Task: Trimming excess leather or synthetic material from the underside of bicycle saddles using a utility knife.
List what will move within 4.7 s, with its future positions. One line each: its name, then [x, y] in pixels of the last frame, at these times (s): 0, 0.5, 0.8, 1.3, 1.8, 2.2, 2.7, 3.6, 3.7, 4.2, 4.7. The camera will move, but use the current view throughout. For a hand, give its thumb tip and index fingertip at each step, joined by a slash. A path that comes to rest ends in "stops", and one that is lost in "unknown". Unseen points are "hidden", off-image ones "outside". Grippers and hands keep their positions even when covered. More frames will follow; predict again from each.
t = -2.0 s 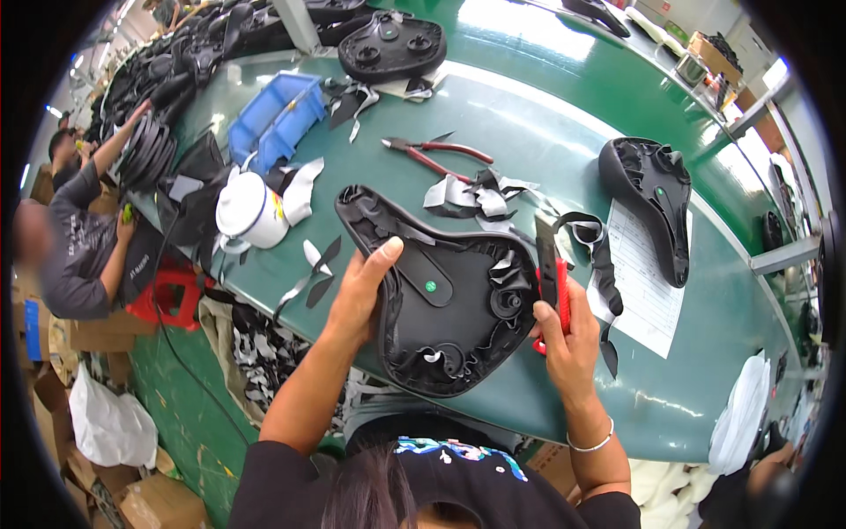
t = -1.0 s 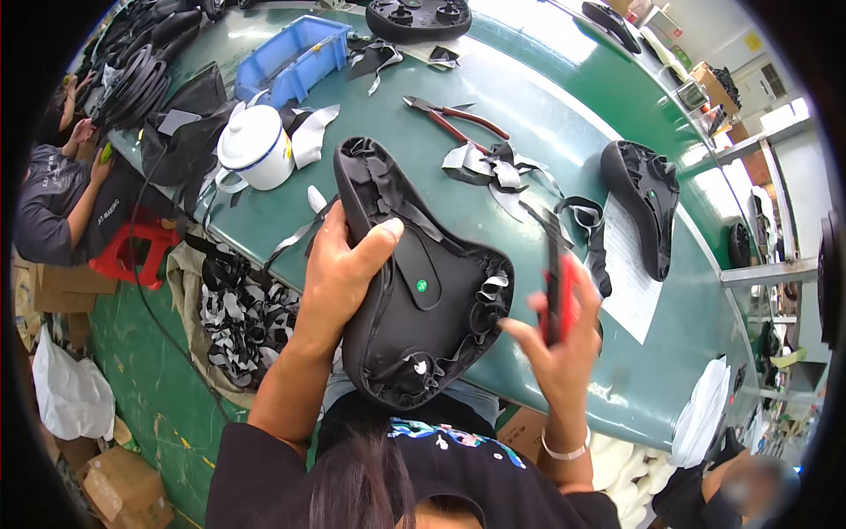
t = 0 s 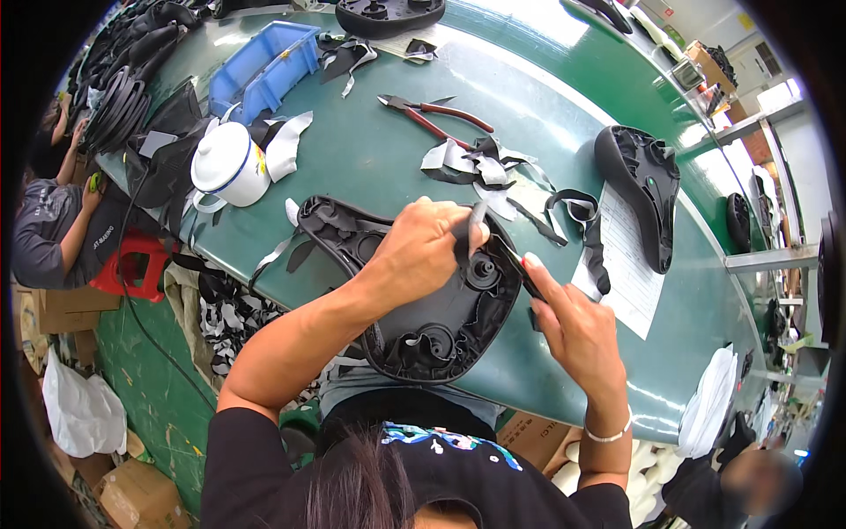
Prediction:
red utility knife: [520, 268] [538, 298] [552, 290] [510, 307] [513, 299] [503, 298] [538, 358] [645, 299] [647, 271] [622, 199] [570, 281]
black bicycle saddle: [423, 294] [418, 286] [414, 280] [416, 269] [418, 239] [404, 363] [431, 385] [503, 37] [509, 2] stops
black bicycle saddle: [641, 185] [641, 185] [641, 185] [641, 185] [641, 185] [641, 185] [641, 185] [641, 185] [641, 185] [638, 180] [495, 244]
bunch of black and white leather scraps: [482, 168] [482, 168] [482, 168] [482, 168] [482, 168] [482, 168] [482, 168] [482, 168] [510, 180] [483, 331] hidden
black and white leather strip: [473, 231] [492, 233] [486, 225] [478, 137] [410, 114] [321, 241] [490, 322] [425, 103] [418, 179] [451, 267] hidden
left hand: [479, 234]/[453, 255] [482, 243]/[472, 221] [495, 242]/[469, 230] [439, 147]/[452, 163] [425, 124]/[412, 141] [273, 202]/[323, 265] [484, 325]/[497, 314] [474, 123]/[469, 122] [530, 204]/[528, 158] [424, 363]/[426, 351] [363, 229]/[362, 225]
right hand: [537, 315]/[533, 265] [543, 325]/[544, 278] [543, 315]/[552, 269] [522, 339]/[527, 290] [535, 329]/[532, 282] [544, 331]/[516, 290] [548, 386]/[535, 348] [631, 293]/[641, 282] [641, 264]/[649, 252] [616, 196]/[621, 190] [566, 307]/[566, 280]

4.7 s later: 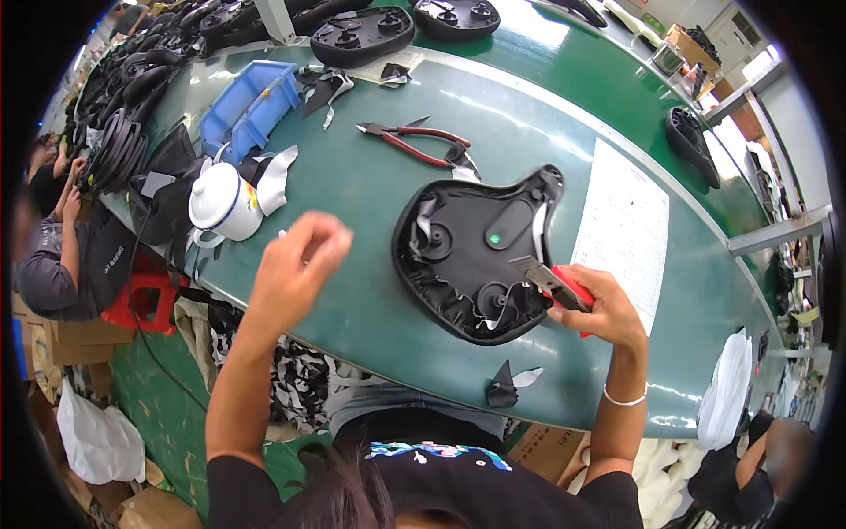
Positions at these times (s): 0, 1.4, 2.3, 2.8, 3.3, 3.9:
red utility knife: [558, 286] [499, 371] [566, 234] [511, 283] [512, 297] [502, 319]
black bicycle saddle: [478, 258] [400, 296] [408, 305] [420, 315] [421, 304] [414, 287]
black and white leather strip: hidden [468, 314] [505, 256] [460, 260] [437, 253] [394, 178]
left hand: [347, 255]/[348, 251] [385, 244]/[383, 228] [349, 292]/[305, 250] [474, 260]/[444, 267] [456, 234]/[444, 221] [382, 142]/[404, 178]
right hand: [555, 313]/[554, 285] [494, 395]/[514, 349] [539, 258]/[546, 223] [527, 313]/[522, 257] [526, 324]/[524, 277] [522, 349]/[514, 302]

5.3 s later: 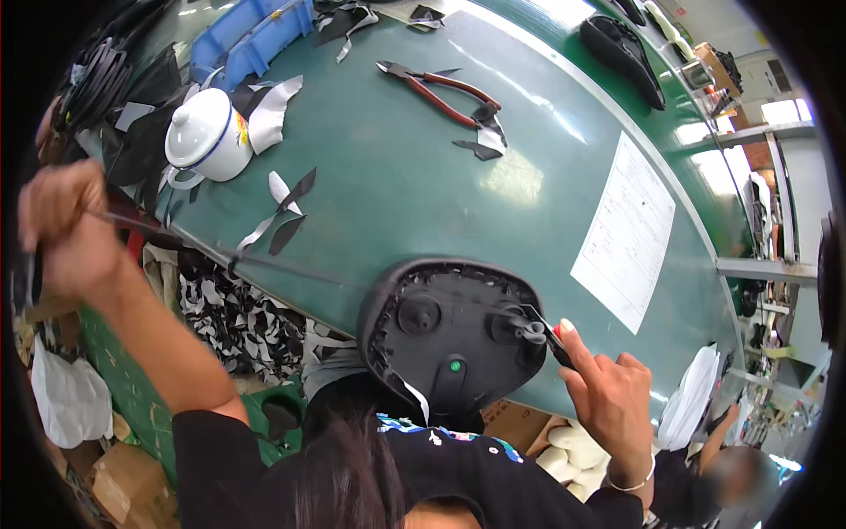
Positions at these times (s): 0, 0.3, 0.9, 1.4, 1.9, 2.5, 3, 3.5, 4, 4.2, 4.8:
red utility knife: [555, 344] [559, 330] [517, 389] [529, 359] [629, 305] [553, 18] [608, 105] [366, 67] [409, 81] [425, 84] [431, 87]
black bicycle saddle: [449, 341] [450, 342] [434, 331] [437, 319] [455, 136] outside stops
black bicycle saddle: [619, 56] [619, 56] [619, 56] [619, 56] [619, 56] outside [554, 64] [560, 108] stops
red-handled cutting pliers: [436, 89] [436, 89] [436, 89] [436, 89] [436, 89] [436, 89] [436, 89] [417, 89] [505, 104] [501, 113] [495, 116]
black and white leather strip: [119, 221] [500, 282] [366, 224] [316, 233] [361, 102] [445, 304] stops
left hand: [46, 195]/[57, 240] [485, 274]/[479, 255] [225, 88]/[272, 176] [88, 253]/[157, 272] [389, 104]/[381, 113] [490, 190]/[483, 187] [508, 168]/[491, 177] [390, 57]/[393, 64] [426, 74]/[419, 105] [438, 84]/[430, 111] [445, 91]/[434, 116]
right hand: [568, 366]/[563, 320] [569, 361]/[569, 312] [511, 417]/[535, 376] [530, 387]/[544, 341] [624, 309]/[637, 286] [536, 11]/[548, 11] [599, 113]/[612, 109] [433, 109]/[445, 74] [486, 125]/[501, 122] [487, 138]/[500, 132] [485, 140]/[503, 145]

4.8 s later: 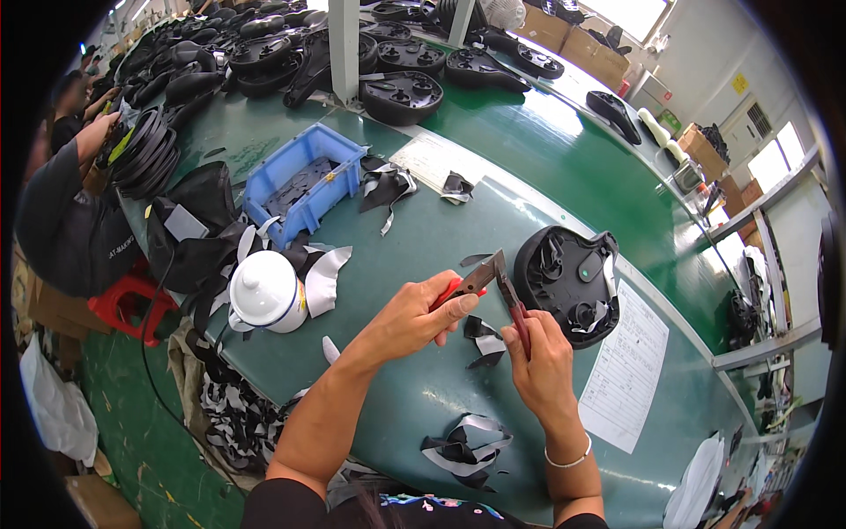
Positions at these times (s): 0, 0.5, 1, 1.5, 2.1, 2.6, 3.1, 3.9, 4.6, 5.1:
red utility knife: [465, 286] [407, 286] [424, 322] [572, 354] [601, 366] [547, 417] [518, 454] [533, 409] [536, 410] [522, 416]
black bicycle saddle: [568, 282] [568, 282] [568, 282] [568, 282] [531, 338] [452, 389] [450, 404] [431, 444] [460, 420] [479, 483]
red-handled cutting pliers: [514, 308] [487, 280] [408, 210] [451, 264] stops
black and white leather strip: hidden hidden hidden hidden hidden [485, 417] [494, 426] [490, 387] [490, 346] [400, 429]
left hand: [478, 298]/[465, 306] [429, 275]/[445, 290] [428, 292]/[462, 320] [483, 302]/[480, 271] [524, 279]/[516, 291] [476, 335]/[469, 333] [447, 360]/[441, 350] [496, 410]/[487, 400] [497, 377]/[498, 359] [406, 415]/[448, 450]
right hand: [505, 329]/[519, 329] [480, 304]/[480, 317] [413, 234]/[421, 225] [588, 351]/[579, 333] [582, 372]/[596, 348] [552, 433]/[560, 406] [517, 474]/[529, 440] [524, 437]/[549, 392] [542, 440]/[548, 406] [556, 422]/[535, 404]

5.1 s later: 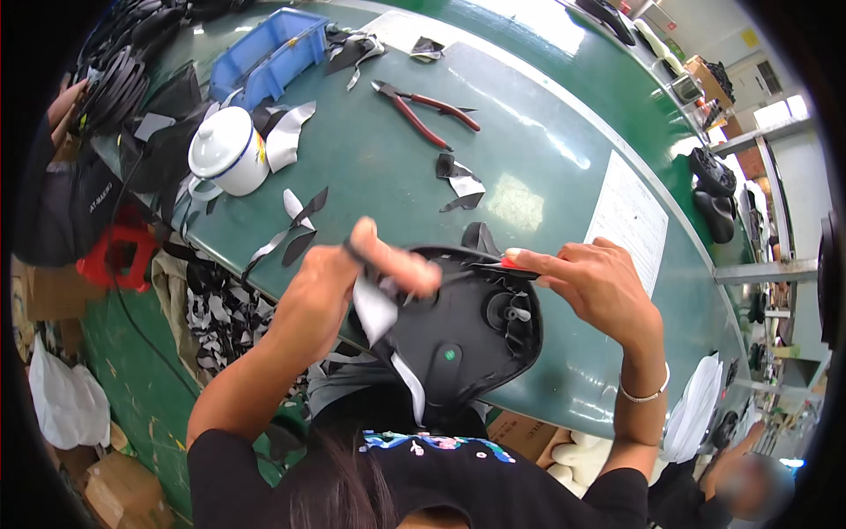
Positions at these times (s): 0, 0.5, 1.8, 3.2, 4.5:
red utility knife: [509, 267] [543, 327] [538, 352] [671, 190] [583, 299]
black bicycle saddle: [456, 331] [453, 347] [455, 374] [585, 21] [585, 21]
black bicycle saddle: [711, 172] [711, 172] [711, 172] [711, 172] [580, 199]
black and white leather strip: [377, 302] [437, 275] [535, 143] stops
left hand: [354, 222]/[414, 283] [431, 253]/[428, 242] [502, 344]/[485, 334] [552, 220]/[543, 217] [504, 154]/[492, 160]
right hand: [550, 277]/[523, 250] [567, 356]/[561, 309] [551, 389]/[555, 342] [669, 177]/[668, 175] [576, 315]/[599, 276]

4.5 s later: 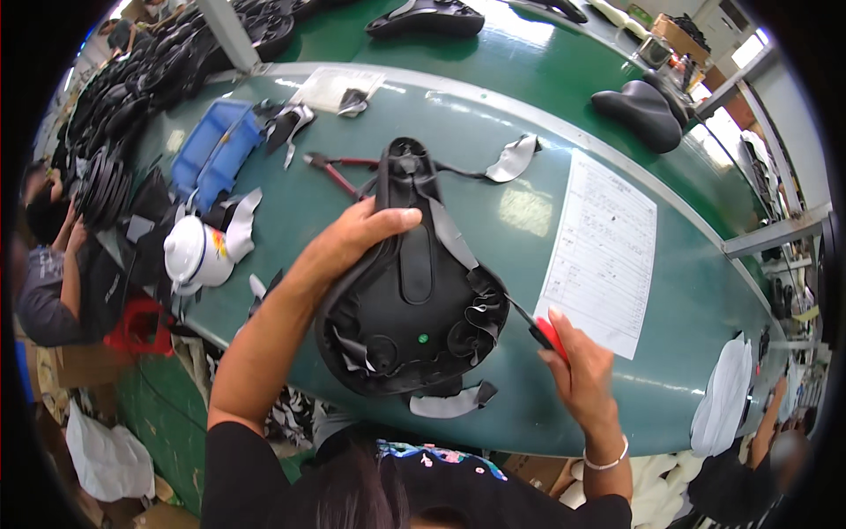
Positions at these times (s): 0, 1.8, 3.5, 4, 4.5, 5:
red utility knife: [543, 333] [487, 345] [514, 375] [517, 396] [503, 419] [507, 327]
black bicycle saddle: [412, 284] [399, 340] [421, 390] [413, 388] [420, 394] [408, 353]
black and white leather strip: [484, 298] [376, 258] [384, 284] [255, 192] [381, 337] [281, 447]
left hand: [410, 210]/[417, 210] [364, 251]/[368, 247] [340, 294]/[347, 279] [209, 141]/[239, 168] [381, 273]/[382, 288] [255, 487]/[266, 453]
right hand: [542, 349]/[553, 308] [504, 376]/[492, 335] [536, 405]/[523, 360] [530, 433]/[521, 386] [505, 449]/[516, 409] [467, 344]/[533, 293]

